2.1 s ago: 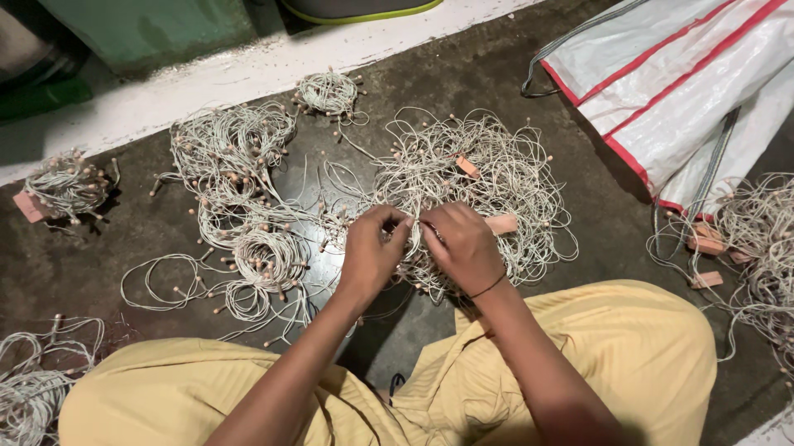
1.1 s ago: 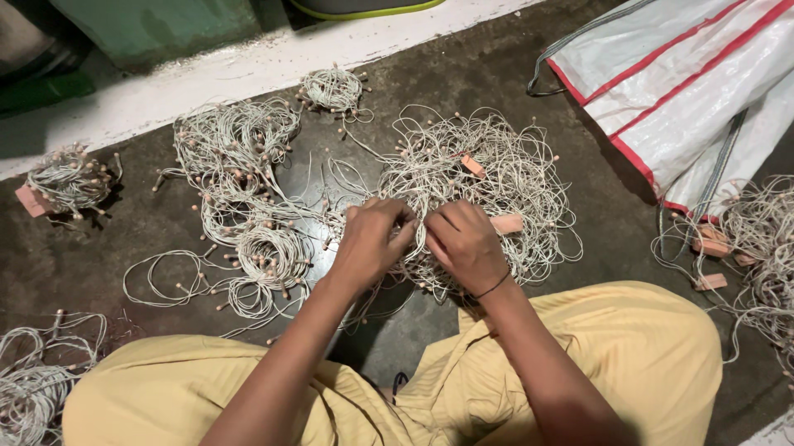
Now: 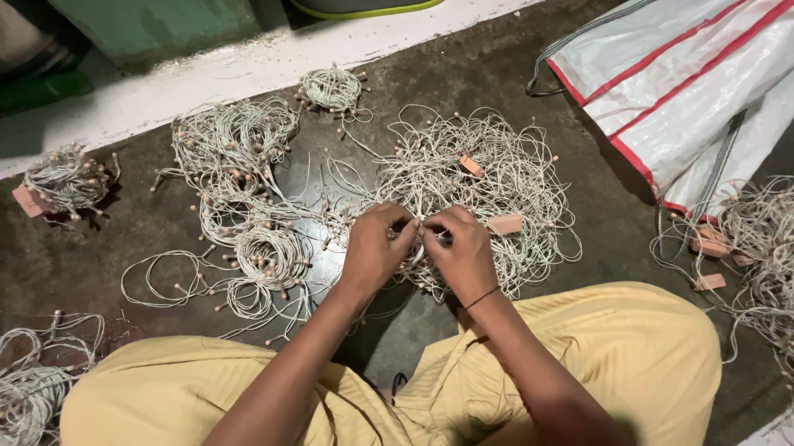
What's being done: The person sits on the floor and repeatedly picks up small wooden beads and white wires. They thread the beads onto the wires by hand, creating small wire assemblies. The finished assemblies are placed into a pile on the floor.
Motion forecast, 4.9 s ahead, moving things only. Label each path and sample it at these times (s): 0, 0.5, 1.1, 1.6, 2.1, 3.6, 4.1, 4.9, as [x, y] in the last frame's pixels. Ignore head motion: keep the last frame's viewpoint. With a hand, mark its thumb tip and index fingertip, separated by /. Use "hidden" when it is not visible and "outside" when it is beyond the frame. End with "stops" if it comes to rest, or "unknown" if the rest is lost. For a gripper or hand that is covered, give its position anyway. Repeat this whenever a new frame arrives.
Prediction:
right hand: [425, 232]/[427, 222] [431, 222]/[432, 223] [451, 214]/[457, 228] [462, 206]/[458, 204] [446, 209]/[441, 201] [439, 217]/[440, 208] [440, 215]/[444, 209] [435, 222]/[433, 215]

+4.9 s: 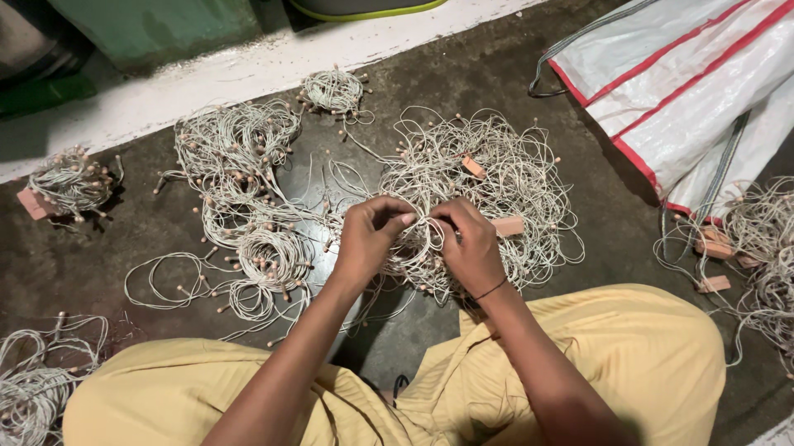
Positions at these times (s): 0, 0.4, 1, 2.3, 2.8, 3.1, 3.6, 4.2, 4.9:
left hand: [412, 218]/[413, 215] [401, 203]/[406, 210] [417, 223]/[407, 220] [406, 215]/[401, 212] [411, 219]/[405, 216] [405, 214]/[398, 214] [408, 211]/[401, 212] [411, 219]/[407, 216] [413, 224]/[411, 219]
right hand: [438, 221]/[436, 215] [437, 227]/[431, 220] [443, 233]/[429, 217] [424, 218]/[422, 220] [424, 224]/[423, 213] [419, 229]/[423, 217] [416, 226]/[424, 217] [424, 223]/[428, 214] [427, 225]/[421, 222]

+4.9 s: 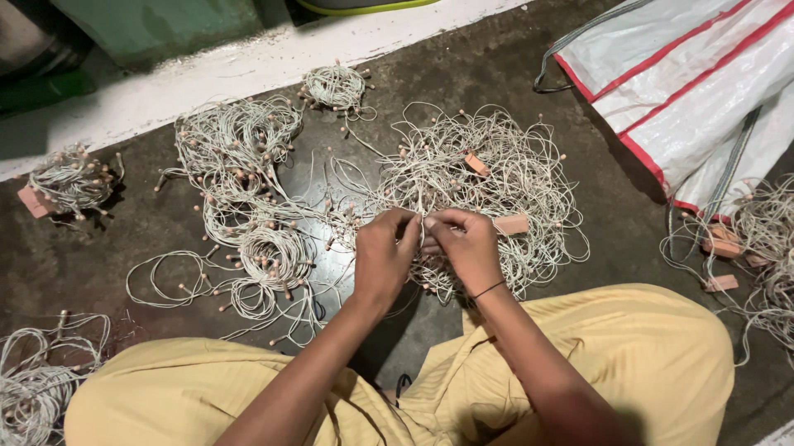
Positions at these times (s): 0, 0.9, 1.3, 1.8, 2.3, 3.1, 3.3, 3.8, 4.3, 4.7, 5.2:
tangled white beaded wire bunch: [422, 227] [422, 227] [420, 225] [425, 225] [422, 224] [419, 219] [418, 221] [411, 301] [417, 336] [410, 322] [407, 306]
left hand: [417, 221]/[415, 216] [418, 225]/[414, 223] [415, 216]/[411, 220] [420, 226]/[414, 220] [419, 220]/[414, 214] [414, 209]/[408, 209] [410, 212]/[405, 214] [408, 296]/[403, 295] [415, 335]/[410, 337] [419, 322]/[412, 326] [413, 305]/[406, 308]
right hand: [430, 221]/[425, 219] [425, 229]/[429, 222] [427, 227]/[433, 218] [429, 228]/[431, 224] [426, 222]/[427, 222] [424, 220]/[428, 212] [424, 224]/[429, 216] [417, 300]/[421, 297] [418, 337]/[420, 334] [417, 323]/[412, 319] [410, 306]/[410, 304]

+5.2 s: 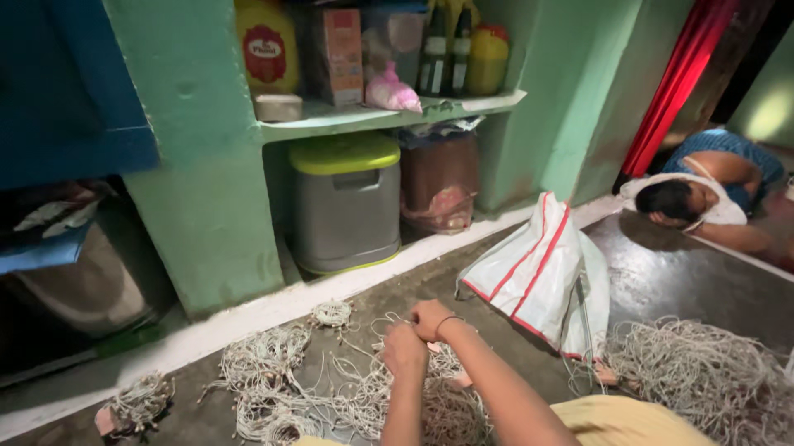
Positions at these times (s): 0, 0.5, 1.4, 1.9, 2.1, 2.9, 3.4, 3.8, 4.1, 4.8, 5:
tangled white beaded wire bunch: [409, 326] [403, 283] [408, 314] [424, 307] [413, 294] [408, 265] [444, 268] [436, 256] [423, 258] [415, 252] [422, 248]
left hand: [416, 326]/[409, 328] [409, 293]/[397, 286] [401, 316]/[395, 310] [415, 307]/[409, 297] [403, 290]/[398, 281] [400, 257]/[393, 249] [431, 267]/[425, 256] [424, 256]/[424, 243] [420, 257]/[420, 249] [409, 246]/[405, 238] [409, 244]/[407, 238]
right hand: [413, 325]/[413, 322] [408, 289]/[410, 285] [414, 318]/[416, 313] [428, 314]/[431, 310] [415, 298]/[418, 295] [421, 263]/[420, 257] [449, 265]/[449, 264] [449, 257]/[448, 251] [439, 260]/[433, 252] [426, 261]/[427, 247] [434, 249]/[436, 241]

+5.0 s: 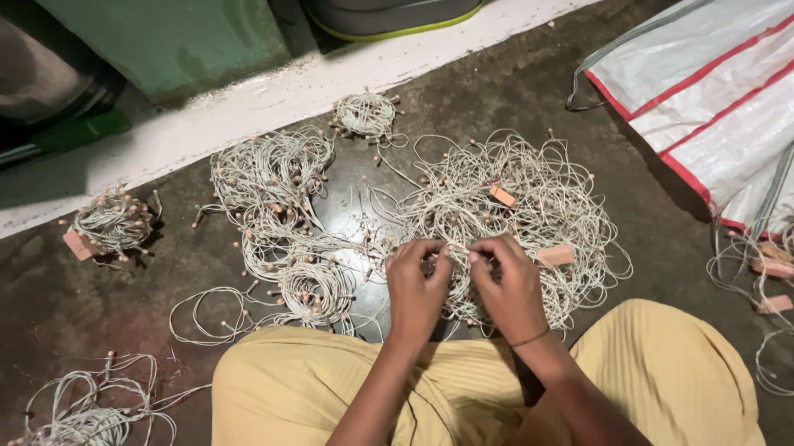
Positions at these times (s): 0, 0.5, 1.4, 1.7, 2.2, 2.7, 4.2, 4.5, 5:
tangled white beaded wire bunch: [459, 255] [450, 257] [461, 258] [462, 258] [476, 260] [464, 258] [453, 271] stops
left hand: [445, 251]/[442, 245] [432, 246]/[439, 248] [453, 256]/[452, 261] [450, 256]/[448, 259] [453, 254]/[453, 265] [447, 248]/[446, 270] [436, 254]/[433, 252] [440, 260]/[436, 256] [443, 263]/[441, 263]
right hand: [471, 256]/[474, 248] [475, 255]/[470, 252] [468, 269]/[481, 253] [474, 265]/[487, 245] [497, 256]/[505, 245] [495, 261]/[481, 250] [470, 284]/[469, 269] [469, 285]/[467, 263] [469, 289]/[467, 269]

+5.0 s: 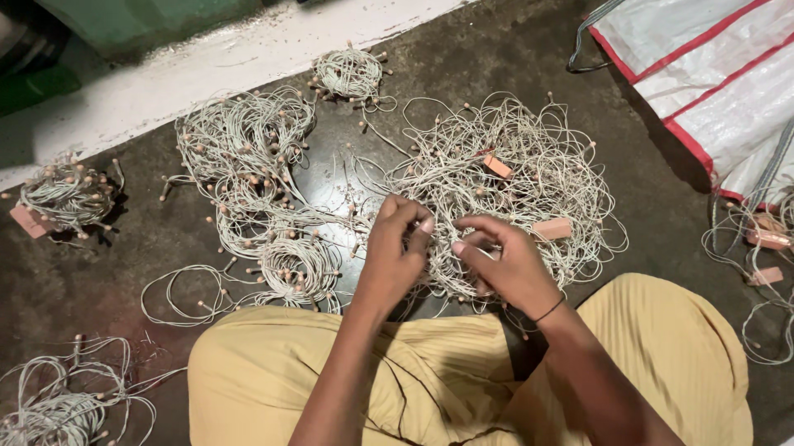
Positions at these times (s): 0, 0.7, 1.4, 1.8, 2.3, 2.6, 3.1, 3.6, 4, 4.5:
tangled white beaded wire bunch: [443, 233] [449, 235] [452, 237] [449, 239] [452, 238] [452, 240] [457, 240] [463, 245] [458, 239] [457, 238]
left hand: [430, 223]/[427, 222] [433, 223]/[431, 223] [437, 230]/[434, 225] [437, 232]/[435, 229] [439, 230]/[438, 229] [445, 232]/[440, 232] [446, 235]/[443, 232] [452, 244]/[452, 239] [452, 236]/[449, 247] [451, 235]/[447, 241]
right hand: [457, 249]/[454, 228] [451, 245]/[455, 222] [455, 246]/[457, 230] [454, 248]/[455, 229] [461, 241]/[461, 235] [460, 247]/[460, 238] [465, 246]/[466, 236] [470, 246]/[475, 236] [464, 246]/[468, 234] [467, 244]/[470, 232]

